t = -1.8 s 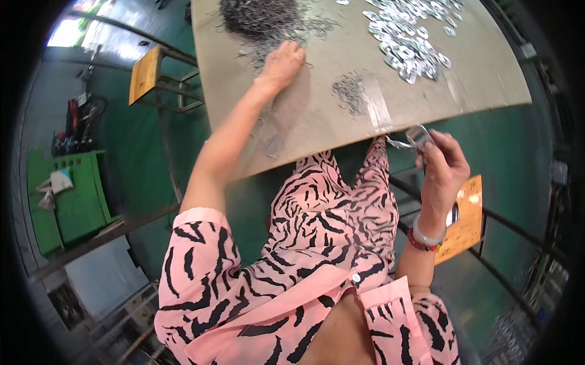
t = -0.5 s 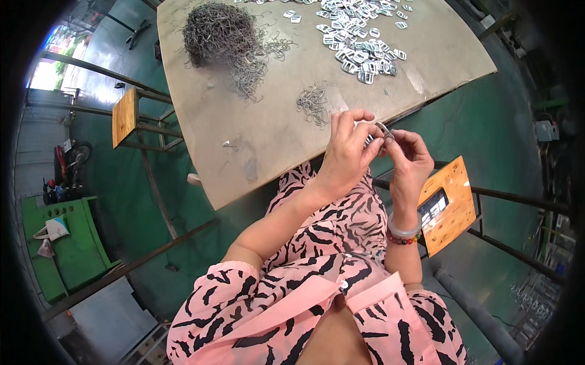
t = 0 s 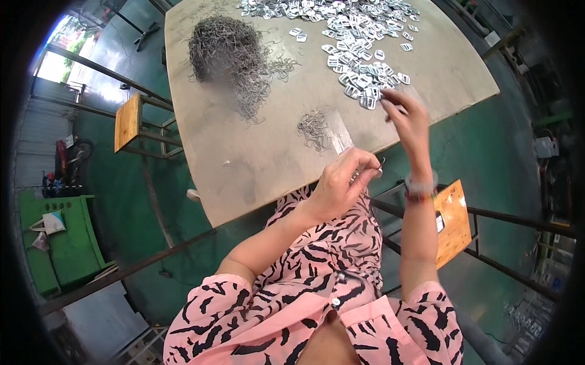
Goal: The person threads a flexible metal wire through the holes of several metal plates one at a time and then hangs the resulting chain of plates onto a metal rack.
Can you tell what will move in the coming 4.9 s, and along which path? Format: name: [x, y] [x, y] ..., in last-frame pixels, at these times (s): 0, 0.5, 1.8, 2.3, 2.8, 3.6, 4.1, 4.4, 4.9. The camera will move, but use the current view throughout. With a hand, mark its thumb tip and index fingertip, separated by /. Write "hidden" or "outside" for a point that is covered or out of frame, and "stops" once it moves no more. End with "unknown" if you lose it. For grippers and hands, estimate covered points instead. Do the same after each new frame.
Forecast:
chain of metal plates linked with wire: [364, 172] [352, 172] [365, 170] [358, 183] [371, 170] [356, 176] [367, 168] [370, 174] [355, 182]
slotted silver metal plate: hidden [380, 103] [379, 161] [373, 169] hidden hidden hidden hidden hidden
slotted silver metal plate: hidden hidden [366, 110] [366, 110] [366, 110] [367, 106] [373, 154] [374, 160] [373, 173]
left hand: [372, 170]/[372, 165] [366, 168]/[365, 160] [256, 88]/[252, 89] [335, 132]/[338, 127] [370, 172]/[367, 164] [363, 176]/[364, 170] [366, 171]/[362, 168] [369, 178]/[364, 171] [294, 76]/[285, 78]
right hand: [387, 105]/[385, 95] [380, 107]/[379, 98] [388, 168]/[394, 160] [381, 173]/[383, 167] [380, 174]/[380, 168] [373, 110]/[367, 100] [384, 152]/[386, 144] [387, 162]/[390, 153] [386, 176]/[391, 170]

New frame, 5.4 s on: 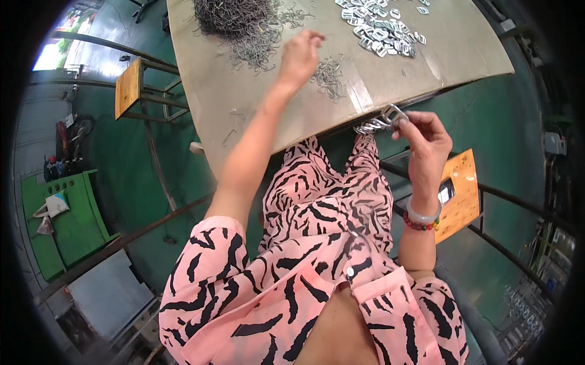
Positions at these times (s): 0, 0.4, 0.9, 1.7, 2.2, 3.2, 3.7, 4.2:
chain of metal plates linked with wire: [377, 124] [388, 123] [394, 121] [380, 114] [374, 107] [371, 139] [376, 139] [390, 129]
slotted silver metal plate: hidden hidden hidden [397, 80] [396, 98] [396, 127] [389, 132] hidden
left hand: [318, 38]/[320, 36] [391, 120]/[388, 112] [393, 116]/[393, 112] [386, 113]/[388, 108] [375, 105]/[373, 88] [292, 54]/[291, 51] [359, 92]/[361, 87] [395, 129]/[394, 122]
right hand: [404, 121]/[406, 117] [403, 122]/[406, 115] [410, 113]/[411, 107] [404, 81]/[405, 76] [406, 103]/[411, 98] [409, 131]/[413, 123] [399, 137]/[404, 130] [402, 131]/[407, 127]

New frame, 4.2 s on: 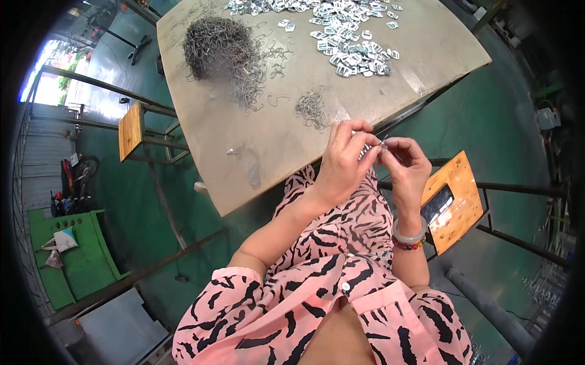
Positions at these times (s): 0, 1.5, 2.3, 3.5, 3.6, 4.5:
chain of metal plates linked with wire: [370, 149] [373, 143] [359, 148] [366, 143] [358, 143] [348, 150]
slotted silver metal plate: hidden [383, 129] [372, 133] hidden hidden hidden
slotted silver metal plate: hidden hidden hidden [384, 73] [381, 81] [370, 134]
left hand: [375, 148]/[372, 142] [369, 147]/[367, 138] [311, 98]/[312, 94] [371, 142]/[371, 137] [368, 141]/[370, 134] [294, 107]/[285, 110]
right hand: [382, 149]/[386, 144] [389, 136]/[390, 121] [380, 136]/[382, 123] [385, 73]/[384, 70] [384, 78]/[384, 75] [380, 140]/[382, 130]

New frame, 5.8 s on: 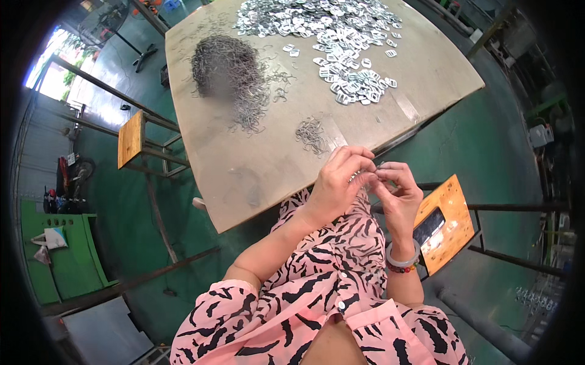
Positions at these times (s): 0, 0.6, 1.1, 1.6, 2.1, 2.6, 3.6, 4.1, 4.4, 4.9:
chain of metal plates linked with wire: [367, 177] [369, 182] [371, 165] [354, 167] [354, 170] [359, 172] [356, 180] [355, 184] [356, 180] [367, 168]
slotted silver metal plate: [390, 83] [387, 80] [390, 137] [370, 153] [372, 156] [377, 161] [371, 169] [373, 171] [370, 167] [387, 147]
left hand: [371, 177]/[369, 169] [366, 181]/[366, 177] [378, 165]/[377, 161] [352, 167]/[349, 155] [260, 131]/[256, 130] [297, 112]/[297, 111] [274, 96]/[271, 95] [292, 103]/[291, 100] [276, 93]/[273, 92] [378, 142]/[379, 138]
right hand: [379, 178]/[381, 171] [383, 80]/[386, 78] [400, 135]/[401, 125] [383, 158]/[388, 149] [384, 161]/[387, 152] [389, 167]/[394, 156] [382, 175]/[386, 165] [384, 175]/[388, 166] [383, 173]/[386, 163] [391, 153]/[392, 144]

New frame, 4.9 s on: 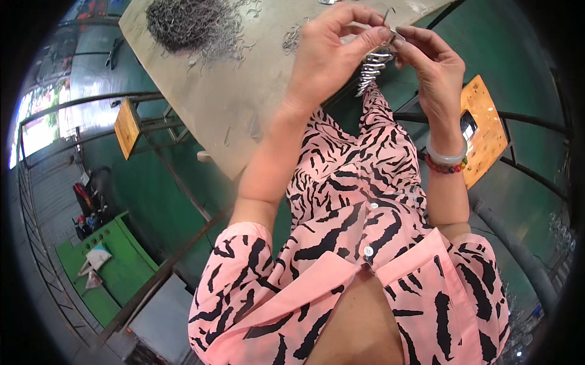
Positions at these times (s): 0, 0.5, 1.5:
chain of metal plates linked with wire: [375, 64] [387, 58] [381, 47]
left hand: [379, 28]/[380, 24] [386, 46]/[383, 39] [388, 51]/[384, 45]

